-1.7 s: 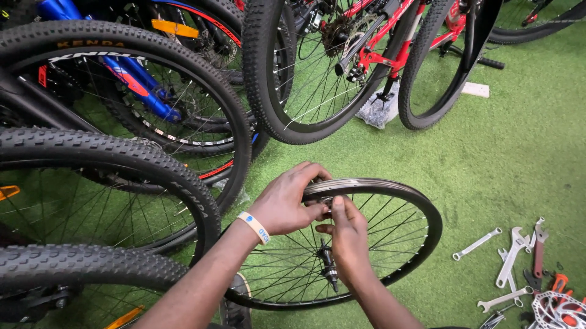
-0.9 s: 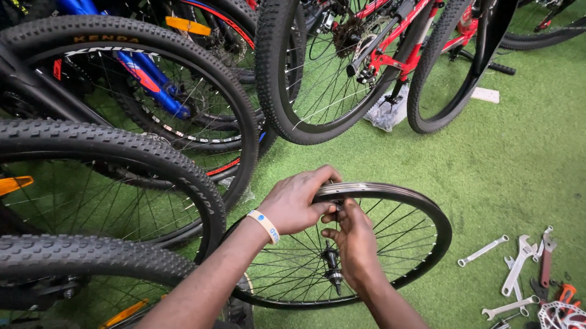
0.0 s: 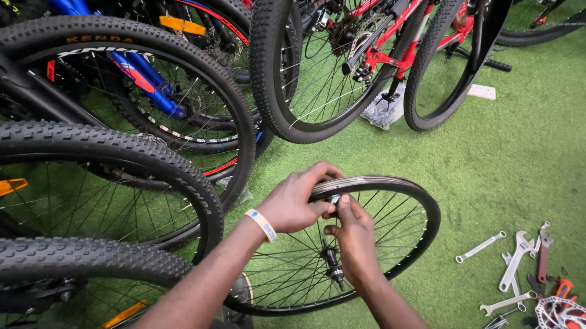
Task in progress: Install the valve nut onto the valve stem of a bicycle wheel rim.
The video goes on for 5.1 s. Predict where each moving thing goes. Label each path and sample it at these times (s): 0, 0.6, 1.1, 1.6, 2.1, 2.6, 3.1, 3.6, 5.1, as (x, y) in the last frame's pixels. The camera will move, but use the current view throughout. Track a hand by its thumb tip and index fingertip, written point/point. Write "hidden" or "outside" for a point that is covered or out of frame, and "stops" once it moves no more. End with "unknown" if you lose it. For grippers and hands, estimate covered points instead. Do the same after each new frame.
left hand: (327, 207)/(342, 183) (318, 209)/(334, 184) (322, 206)/(331, 186) (317, 205)/(326, 188) (326, 205)/(323, 189) (329, 202)/(323, 188) (327, 203)/(323, 195) (330, 203)/(323, 195) (335, 213)/(333, 193)
right hand: (344, 196)/(324, 194) (325, 201)/(327, 191) (323, 207)/(327, 192) (320, 207)/(331, 192) (328, 205)/(330, 196) (336, 207)/(335, 199) (334, 206)/(336, 194) (336, 205)/(336, 197) (340, 209)/(329, 199)

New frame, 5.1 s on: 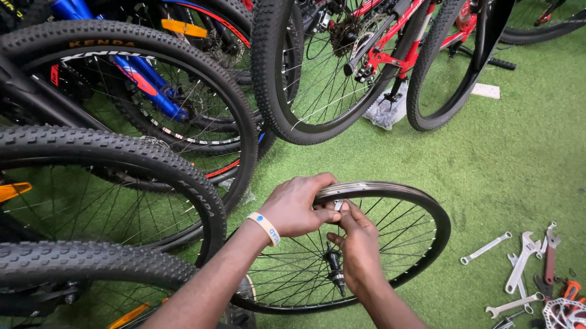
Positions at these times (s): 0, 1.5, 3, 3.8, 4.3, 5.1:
small round silver spoke wrench: (338, 206) (339, 206) (341, 209) (336, 209) (335, 211) (345, 221)
left hand: (338, 215)/(335, 195) (331, 209)/(331, 191) (336, 216)/(348, 183) (347, 214)/(334, 189) (333, 207)/(332, 190) (321, 206)/(321, 195)
right hand: (342, 211)/(331, 201) (332, 219)/(344, 196) (348, 206)/(339, 213) (346, 204)/(329, 208) (338, 206)/(319, 209) (328, 226)/(347, 210)

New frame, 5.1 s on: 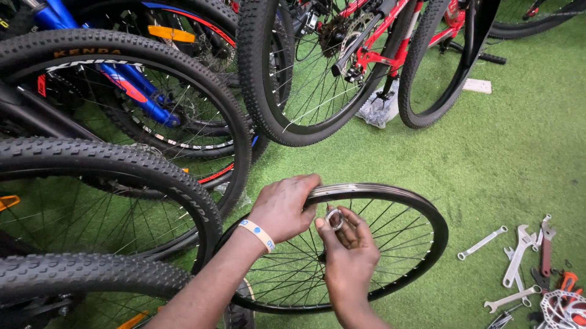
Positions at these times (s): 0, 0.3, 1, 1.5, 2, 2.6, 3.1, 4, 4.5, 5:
black spoked bicycle wheel without tire: (331, 249) (316, 247) (316, 248) stops
small round silver spoke wrench: (335, 219) (342, 208) (337, 194) (336, 191) (334, 201) (328, 207) (334, 208) (332, 216) (331, 212) (331, 211)
left hand: (312, 205)/(311, 195) (297, 197)/(301, 184) (298, 200)/(301, 186) (297, 201)/(303, 186) (328, 197)/(322, 184) (323, 202)/(323, 185) (336, 205)/(329, 188) (334, 206)/(325, 188) (330, 207)/(326, 190) (329, 202)/(322, 185)
right hand: (318, 226)/(337, 209) (327, 211)/(345, 197) (324, 199)/(338, 185) (332, 195)/(323, 191) (343, 195)/(323, 200) (311, 221)/(328, 193) (337, 210)/(325, 207) (321, 221)/(325, 200) (344, 206)/(324, 214) (325, 215)/(316, 200)

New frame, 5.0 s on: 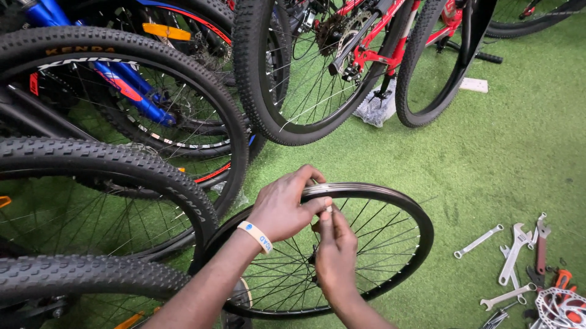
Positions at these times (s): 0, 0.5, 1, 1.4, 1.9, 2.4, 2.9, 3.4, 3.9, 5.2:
black spoked bicycle wheel without tire: (317, 250) (318, 250) (317, 250) (324, 229) stops
left hand: (327, 201)/(320, 184) (321, 205)/(327, 185) (322, 205)/(321, 186) (328, 197)/(325, 179) (333, 196)/(327, 176) (325, 196)/(322, 175) (324, 201)/(334, 176) (329, 197)/(316, 177) (314, 205)/(335, 177) (320, 200)/(321, 178)
right hand: (323, 214)/(314, 199) (340, 202)/(319, 209) (317, 214)/(320, 193) (338, 194)/(322, 199) (345, 194)/(322, 200) (319, 206)/(319, 186) (336, 198)/(324, 200) (311, 215)/(333, 188) (337, 197)/(320, 206) (336, 200)/(318, 203)

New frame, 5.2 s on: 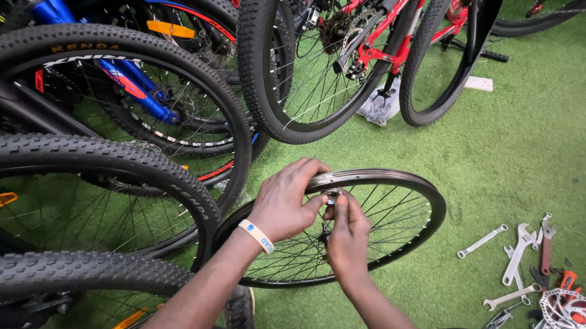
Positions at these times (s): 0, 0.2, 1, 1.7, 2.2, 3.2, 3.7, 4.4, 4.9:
small round silver spoke wrench: (331, 196) (335, 199) (338, 205) (341, 203) (337, 201) (343, 203) (341, 206) (338, 200) (333, 203)
left hand: (324, 198)/(325, 175) (334, 208)/(340, 175) (341, 195)/(327, 175) (337, 196)/(329, 178) (331, 186)/(339, 180) (340, 189)/(338, 181) (332, 206)/(343, 175) (339, 199)/(340, 175) (334, 196)/(328, 175)
right hand: (340, 198)/(322, 201) (343, 194)/(324, 203) (331, 206)/(319, 199) (339, 205)/(330, 192) (344, 200)/(328, 198) (355, 196)/(337, 213) (348, 204)/(330, 216) (350, 196)/(325, 207) (319, 208)/(332, 191)

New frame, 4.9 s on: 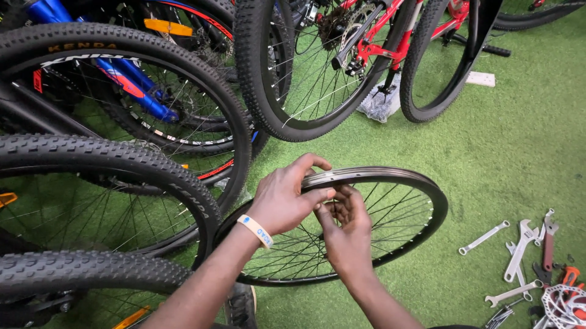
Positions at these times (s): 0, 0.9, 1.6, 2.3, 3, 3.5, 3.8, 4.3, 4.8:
black spoked bicycle wheel without tire: (331, 227) (327, 225) (316, 231) (319, 231) (320, 231) (321, 233) (321, 231) (318, 233) (314, 232)
left hand: (331, 193)/(326, 171) (323, 189)/(310, 183) (317, 188)/(308, 167) (328, 192)/(317, 181) (329, 192)/(330, 169) (330, 196)/(324, 181) (331, 194)/(328, 180) (324, 193)/(328, 179) (310, 193)/(325, 173)
right hand: (317, 205)/(330, 188) (328, 205)/(328, 193) (327, 199)/(332, 183) (339, 197)/(340, 185) (340, 197)/(343, 184) (340, 198)/(341, 186) (339, 202)/(340, 186) (335, 199)/(320, 197) (327, 204)/(323, 190)

